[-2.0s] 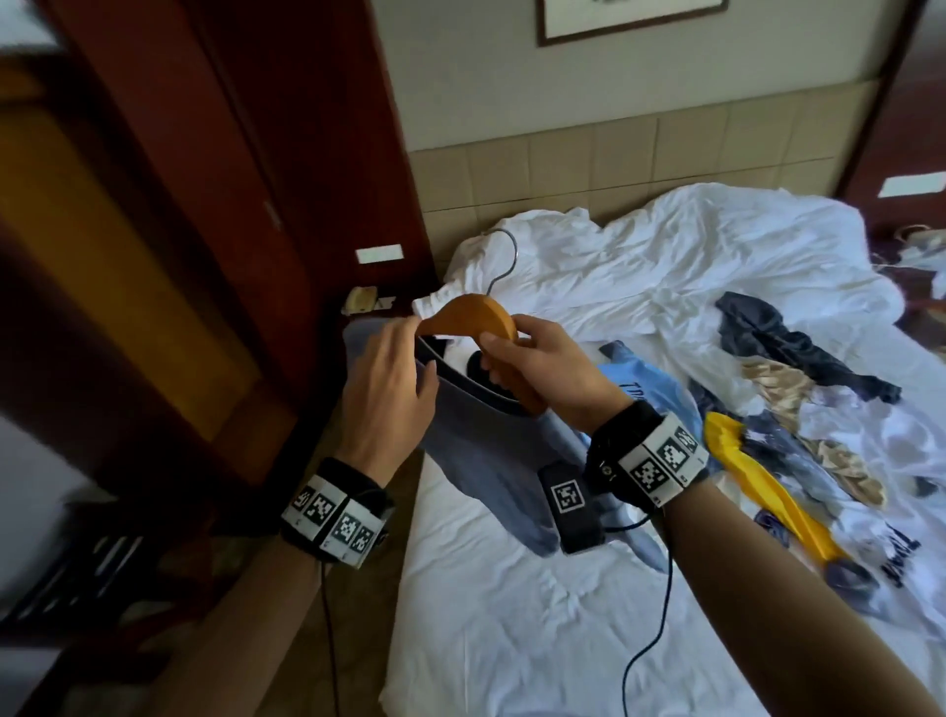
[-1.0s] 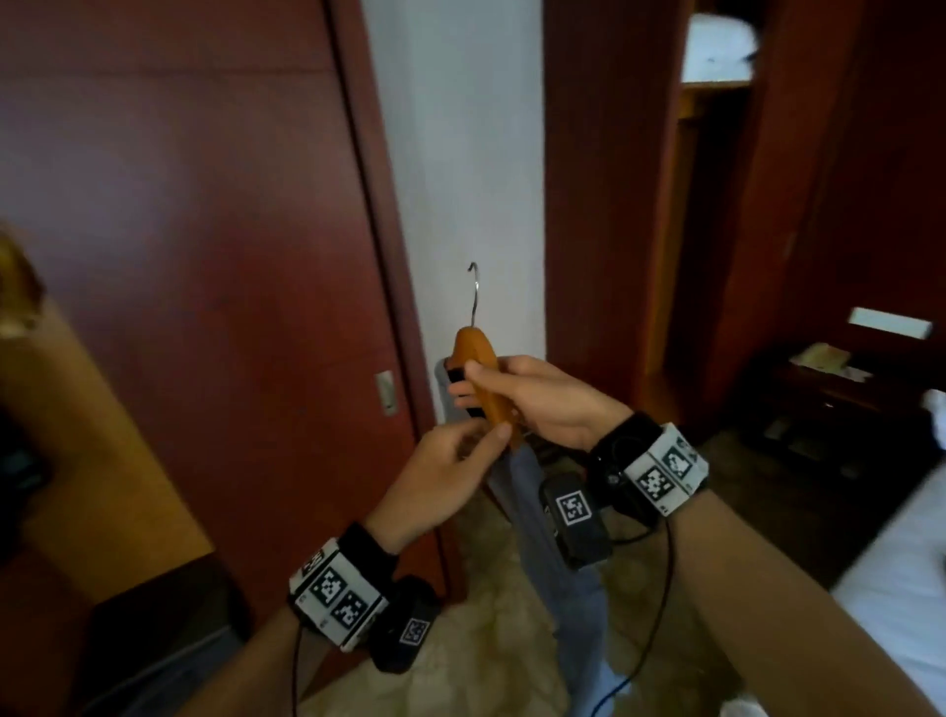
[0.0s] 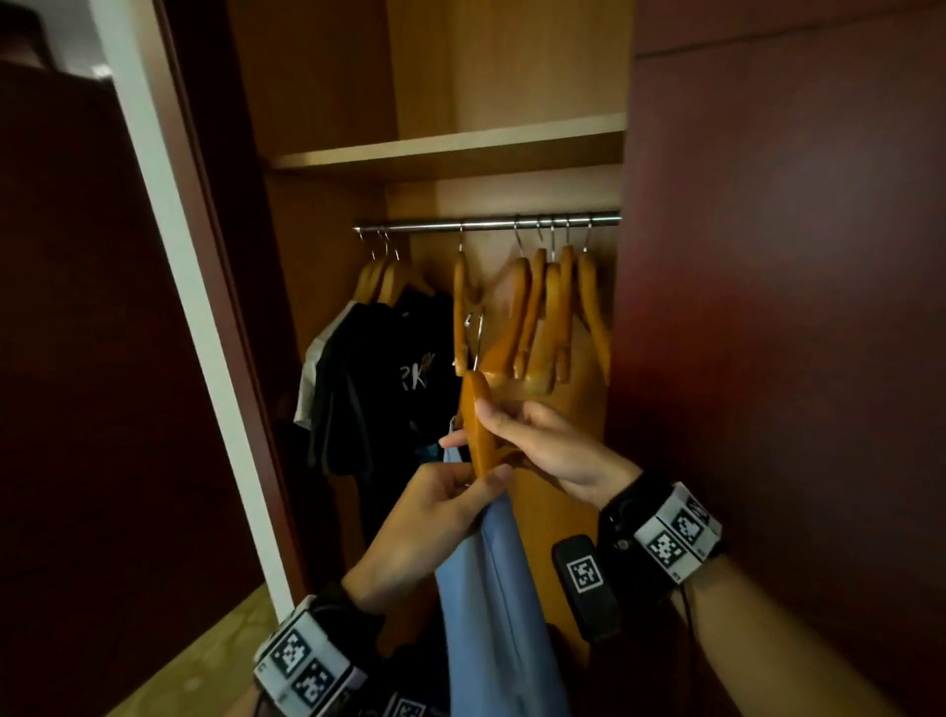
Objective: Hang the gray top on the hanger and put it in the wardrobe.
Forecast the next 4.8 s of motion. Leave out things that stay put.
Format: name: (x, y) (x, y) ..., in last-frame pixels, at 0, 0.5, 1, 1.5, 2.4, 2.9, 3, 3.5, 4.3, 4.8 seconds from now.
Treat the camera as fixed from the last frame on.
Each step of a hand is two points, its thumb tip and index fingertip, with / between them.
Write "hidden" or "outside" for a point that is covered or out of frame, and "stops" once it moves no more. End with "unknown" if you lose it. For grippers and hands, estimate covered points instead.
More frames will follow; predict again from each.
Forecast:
gray top: (495, 606) (346, 421) (366, 367) (376, 355) (372, 372) (365, 370) (367, 373) (365, 379) (357, 401) (357, 401)
wooden hanger: (477, 407) (377, 304) (397, 266) (412, 258) (414, 280) stops
wooden hanger with metal clips: (460, 296) (460, 296) (460, 296) (460, 296) (460, 296) (460, 296) (460, 296) (446, 272) (431, 276) (478, 389)
left hand: (508, 457)/(484, 505) (386, 338)/(390, 348) (397, 312)/(391, 329) (404, 307)/(396, 318) (397, 330)/(385, 333) (395, 329)/(385, 318) (397, 331)/(387, 321) (397, 334)/(385, 323) (400, 339)/(388, 316) (413, 415)/(423, 391)
right hand: (478, 402)/(462, 431) (386, 305)/(383, 319) (399, 258)/(396, 268) (410, 253)/(411, 258) (405, 271)/(424, 276) (434, 258)/(441, 249) (446, 273)/(471, 253) (442, 308)/(444, 309) (426, 322)/(428, 325) (472, 484)/(464, 519)

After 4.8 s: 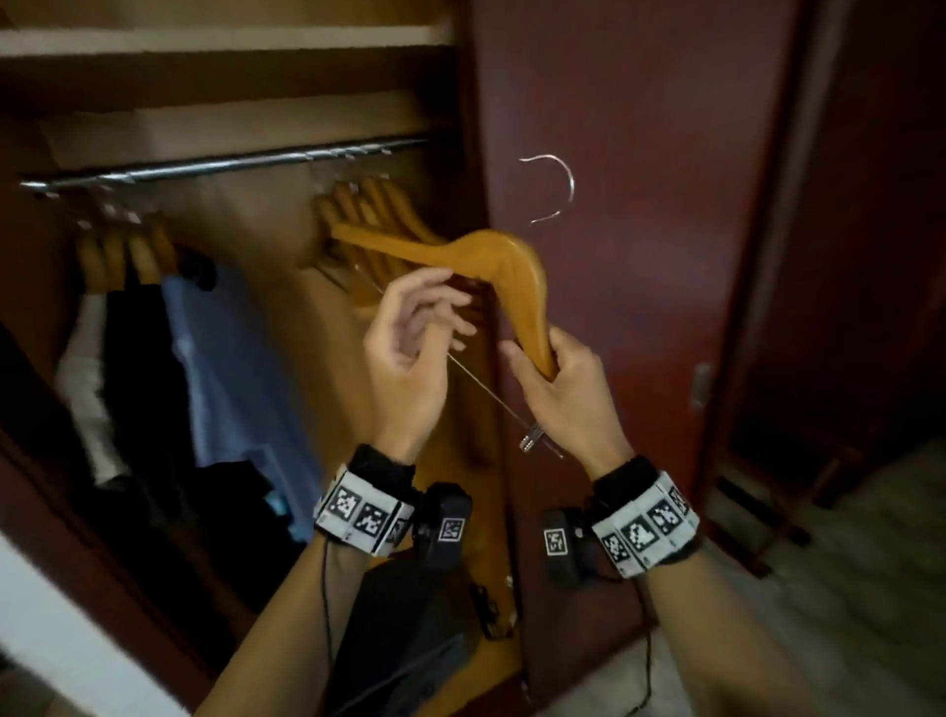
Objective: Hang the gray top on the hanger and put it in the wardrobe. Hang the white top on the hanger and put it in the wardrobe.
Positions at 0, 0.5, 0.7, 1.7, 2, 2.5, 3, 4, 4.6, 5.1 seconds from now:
wooden hanger with metal clips: (495, 262) outside outside outside hidden hidden hidden hidden hidden hidden
left hand: (451, 306)/(453, 280) outside outside outside outside outside outside outside outside outside
right hand: (510, 346)/(527, 368) outside outside outside unknown

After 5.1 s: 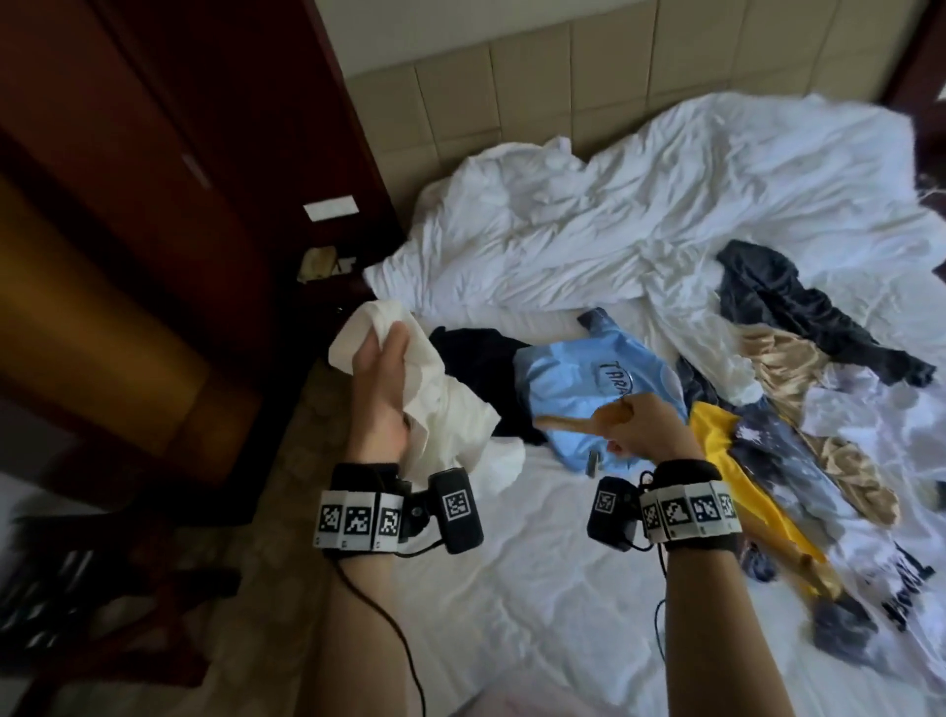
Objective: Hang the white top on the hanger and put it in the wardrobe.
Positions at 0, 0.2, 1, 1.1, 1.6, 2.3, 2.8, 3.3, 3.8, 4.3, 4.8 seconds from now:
wooden hanger with metal clips: (613, 420) (576, 344) (554, 271) (571, 273) (590, 281) (505, 349) (527, 316) (589, 308) (503, 346) (521, 320) (565, 301)
white top: (440, 407) (444, 396) (466, 360) (488, 372) (516, 390) (448, 362) (475, 370) (488, 373) (447, 388) (457, 415) (498, 396)
left hand: (401, 323)/(402, 310) (405, 301)/(414, 293) (420, 306)/(441, 317) (471, 335)/(477, 330) (467, 338)/(485, 352) (408, 311)/(412, 268) (501, 461)/(491, 419) (462, 381)/(462, 356) (374, 319)/(400, 310) (454, 369)/(460, 351) (455, 355)/(481, 369)
right hand: (594, 417)/(603, 435) (557, 346)/(553, 342) (519, 282)/(526, 264) (539, 282)/(546, 265) (552, 293)/(565, 274) (470, 364)/(471, 349) (505, 339)/(502, 298) (529, 324)/(590, 269) (453, 371)/(476, 322) (496, 334)/(495, 325) (549, 318)/(552, 289)

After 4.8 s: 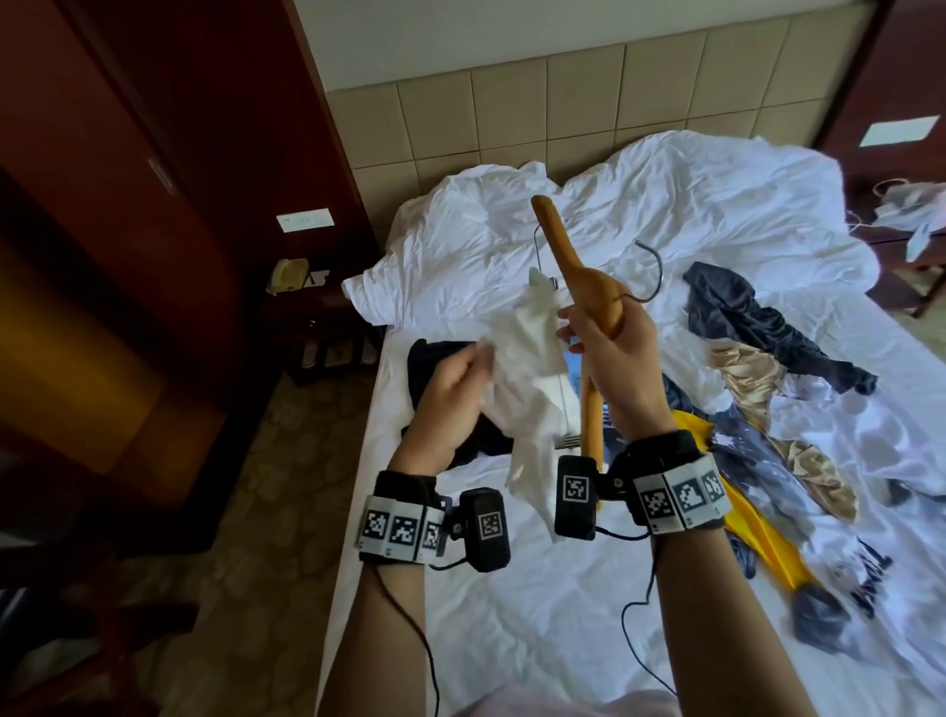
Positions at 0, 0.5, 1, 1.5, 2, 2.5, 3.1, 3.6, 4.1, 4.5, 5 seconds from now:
wooden hanger with metal clips: (594, 297) (535, 331) (508, 331) (530, 322) (552, 311) (545, 312) (540, 360) (540, 362) (534, 371) (496, 373) (475, 365)
white top: (526, 392) (493, 427) (454, 405) (503, 428) (506, 441) (492, 431) (446, 488) (423, 497) (400, 489) (422, 490) (451, 453)
left hand: (489, 349)/(513, 363) (423, 315)/(446, 308) (424, 323)/(424, 305) (497, 353)/(476, 351) (479, 345)/(473, 350) (465, 338)/(446, 377) (384, 393)/(392, 418) (338, 394)/(346, 406) (349, 387)/(342, 406) (386, 381)/(384, 392) (412, 348)/(412, 354)
right hand: (580, 313)/(581, 286) (491, 379)/(506, 298) (486, 346)/(481, 304) (511, 345)/(505, 296) (535, 332)/(528, 282) (529, 332)/(523, 281) (528, 331)/(518, 349) (533, 326)/(514, 349) (529, 332)/(514, 357) (491, 332)/(481, 369) (481, 327)/(480, 364)

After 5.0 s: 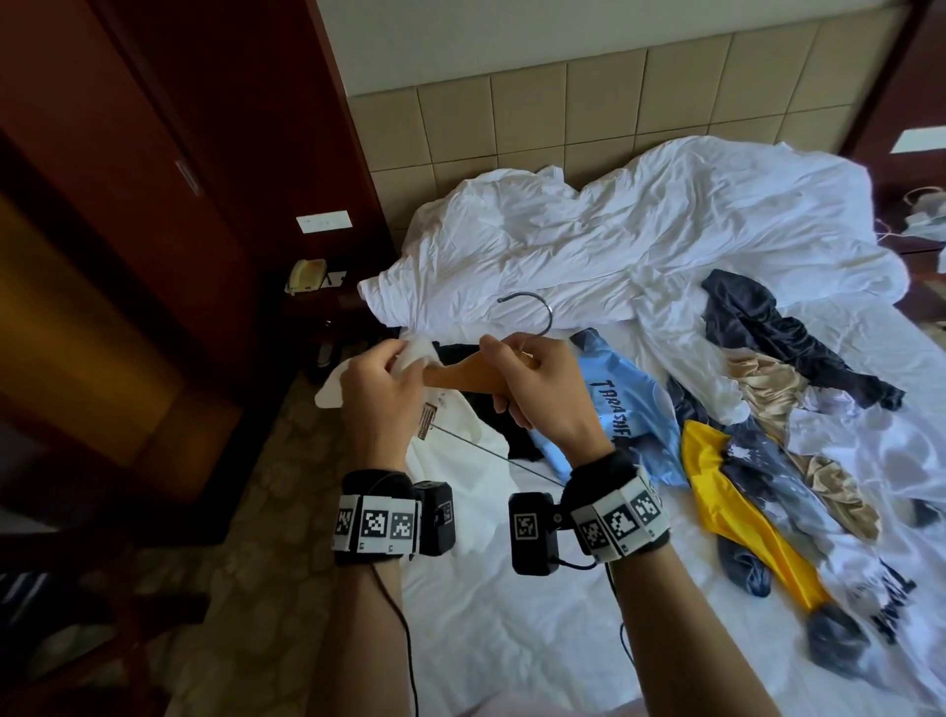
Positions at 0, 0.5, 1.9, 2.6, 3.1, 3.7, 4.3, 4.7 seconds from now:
wooden hanger with metal clips: (485, 371) (503, 356) (525, 354) (520, 367) (515, 372) (491, 386) (381, 377) (340, 356)
white top: (458, 458) (437, 466) (481, 430) (474, 446) (479, 441) (482, 491) (450, 479) (406, 473)
left hand: (422, 352)/(423, 358) (367, 365)/(358, 358) (417, 323)/(406, 306) (419, 296)/(440, 280) (444, 326)/(433, 359) (504, 330)/(486, 365) (354, 331)/(361, 355) (296, 325)/(315, 329)
right hand: (491, 334)/(490, 370) (513, 313)/(511, 357) (549, 324)/(548, 376) (518, 332)/(499, 333) (511, 328)/(526, 378) (562, 313)/(487, 357) (531, 320)/(519, 325) (507, 407)/(499, 411)

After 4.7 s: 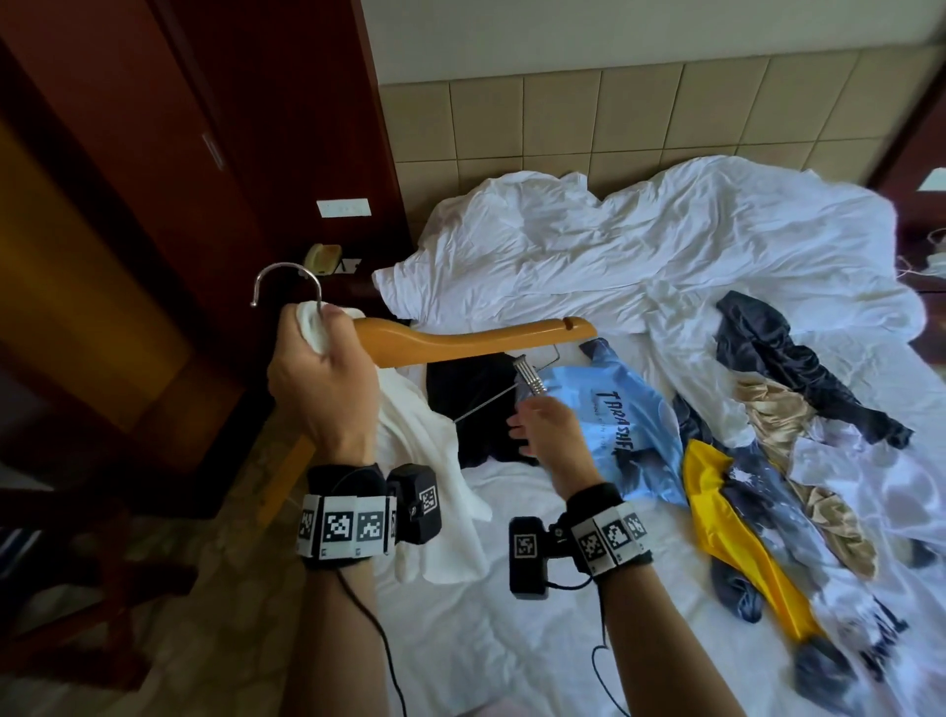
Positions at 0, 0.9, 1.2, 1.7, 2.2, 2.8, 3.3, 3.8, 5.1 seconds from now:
wooden hanger with metal clips: (367, 343) (385, 347) (384, 343) (375, 353) (407, 362) (465, 367) (448, 383) (402, 361) (438, 363)
white top: (421, 466) (464, 464) (476, 448) (486, 462) (483, 463) (501, 445) (499, 451) (489, 439) (510, 441)
left hand: (327, 308)/(344, 313) (353, 313)/(366, 330) (349, 312)/(365, 329) (341, 321)/(356, 346) (384, 317)/(389, 350) (454, 328)/(438, 332) (493, 337)/(462, 354) (398, 319)/(388, 321) (438, 320)/(430, 338)
right hand: (520, 409)/(513, 412) (512, 395)/(506, 407) (557, 394)/(533, 393) (595, 369)/(570, 368) (573, 357)/(603, 400) (524, 324)/(472, 344) (600, 312)/(498, 322) (577, 380)/(575, 365) (568, 356)/(557, 343)

